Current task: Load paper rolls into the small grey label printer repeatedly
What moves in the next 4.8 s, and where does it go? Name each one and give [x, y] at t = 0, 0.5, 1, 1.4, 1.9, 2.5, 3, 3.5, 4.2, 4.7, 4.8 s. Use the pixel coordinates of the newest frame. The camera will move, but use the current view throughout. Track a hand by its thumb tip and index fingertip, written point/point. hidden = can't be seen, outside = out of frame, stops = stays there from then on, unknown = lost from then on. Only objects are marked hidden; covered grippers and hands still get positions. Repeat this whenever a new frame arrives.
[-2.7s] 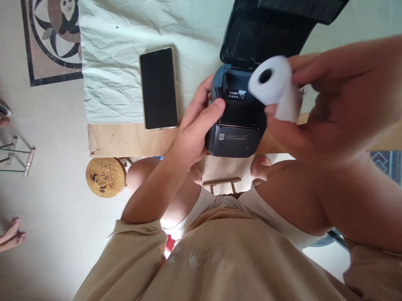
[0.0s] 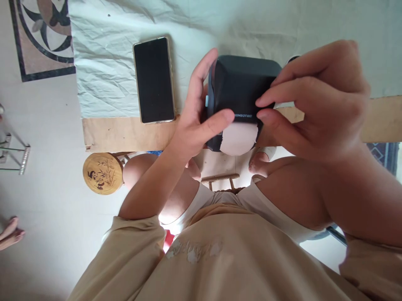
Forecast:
small grey label printer: [242, 100] [237, 99] [238, 94] [237, 95] [234, 81] [233, 80] [238, 82] [239, 84] stops
thin paper roll with wide black core: [290, 80] [290, 80] [290, 80] [290, 80] [290, 80] [290, 80] [290, 80] [290, 80] [286, 77] [364, 17] [366, 10]
thick paper roll with narrow core: [239, 138] [234, 137] [237, 133] [230, 134] [234, 88] [319, 46] [379, 16] [355, 32] stops
left hand: [225, 118]/[217, 55] [228, 96]/[236, 82] [203, 66]/[230, 61] [204, 72]/[227, 84] [212, 75]/[226, 74] [215, 76]/[231, 74] [214, 76]/[231, 74] [215, 77]/[232, 77] [216, 81]/[229, 77] [215, 79]/[232, 78] [215, 80]/[232, 79]
right hand: [260, 119]/[258, 106] [248, 124]/[252, 85] [251, 123]/[257, 81] [246, 126]/[259, 76] [300, 23]/[289, 34] unknown

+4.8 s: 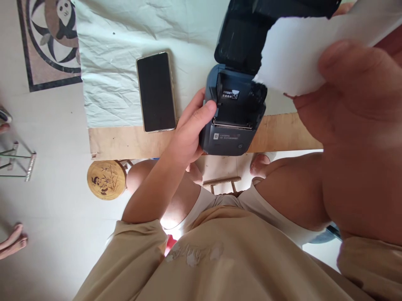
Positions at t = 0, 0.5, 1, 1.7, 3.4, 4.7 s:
small grey label printer: [235, 100] [235, 98] [231, 99] [230, 105] [235, 98] [234, 110]
thin paper roll with wide black core: [345, 35] [366, 43] [273, 100] [245, 91] [238, 118] [232, 145]
left hand: [213, 95]/[229, 93] [211, 94]/[224, 89] [212, 95]/[227, 93] [213, 96]/[226, 86] [232, 126]/[218, 76] [217, 112]/[226, 96]
right hand: [312, 54]/outside [337, 77]/[360, 12] [264, 126]/[252, 70] [260, 106]/[257, 90] [290, 81]/outside [240, 131]/[247, 72]

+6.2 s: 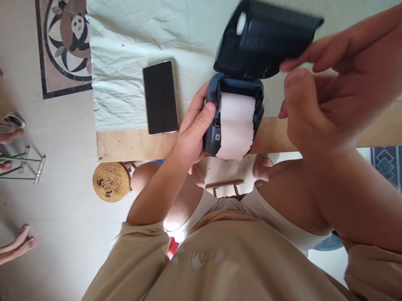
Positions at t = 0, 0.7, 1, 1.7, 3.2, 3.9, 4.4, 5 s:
small grey label printer: [235, 100] [235, 101] [235, 107] [241, 106] [233, 113] [234, 104] [236, 100] [235, 100]
thin paper roll with wide black core: [237, 113] [245, 119] [335, 59] [283, 92] hidden hidden [286, 85] [286, 85]
thick paper roll with narrow core: [336, 59] [336, 59] [336, 59] [336, 59] [254, 109] [240, 112] [235, 118] [233, 118]
left hand: [210, 99]/[226, 84] [217, 103]/[232, 86] [210, 101]/[227, 88] [211, 99]/[228, 89] [212, 103]/[228, 90] [210, 108]/[225, 88] [231, 126]/[221, 83] [230, 124]/[222, 83]
right hand: [304, 67]/[301, 73] [252, 128]/[256, 103] [343, 51]/[298, 61] [268, 108]/[279, 76] [263, 121]/[254, 77] [253, 114]/[252, 118] [235, 146]/[240, 137] [242, 133]/[241, 129]

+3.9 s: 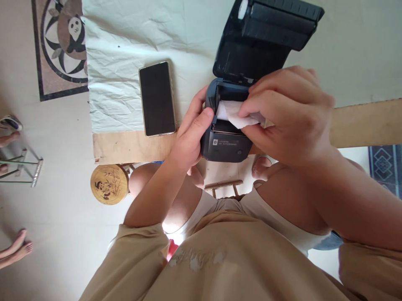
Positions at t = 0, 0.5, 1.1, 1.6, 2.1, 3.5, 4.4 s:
small grey label printer: [231, 105] [233, 100] [232, 100] [232, 101] [234, 103] [232, 114] [233, 112]
thick paper roll with narrow core: [237, 113] [232, 119] [230, 119] [231, 119] [235, 119] [230, 147] [228, 146]
left hand: [206, 109]/[222, 89] [228, 127]/[217, 83] [227, 125]/[218, 83] [223, 138]/[213, 85] [228, 140]/[215, 80] [222, 126]/[215, 82] [198, 101]/[215, 82]
right hand: [250, 114]/[249, 118] [232, 147]/[237, 138] [240, 134]/[238, 130] [243, 134]/[243, 123] [275, 113]/[271, 90] [252, 128]/[245, 95] [249, 135]/[239, 107]

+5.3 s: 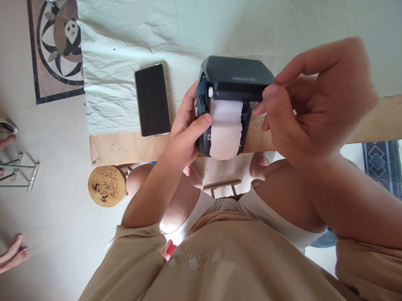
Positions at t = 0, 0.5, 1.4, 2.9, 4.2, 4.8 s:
small grey label printer: [229, 100] [229, 98] [227, 109] [226, 110] [225, 101] [226, 102]
thin paper roll with wide black core: [258, 103] [258, 103] [258, 103] hidden [220, 121] [226, 127]
thick paper roll with narrow core: [226, 115] [230, 115] [357, 55] hidden [318, 71] hidden
left hand: [208, 116]/[208, 86] [209, 125]/[210, 81] [210, 118]/[218, 90] [210, 119]/[217, 89] [218, 139]/[211, 90] [226, 143]/[205, 78]
right hand: [269, 97]/[276, 93] [238, 118]/[232, 104] [352, 58]/[345, 36] unknown

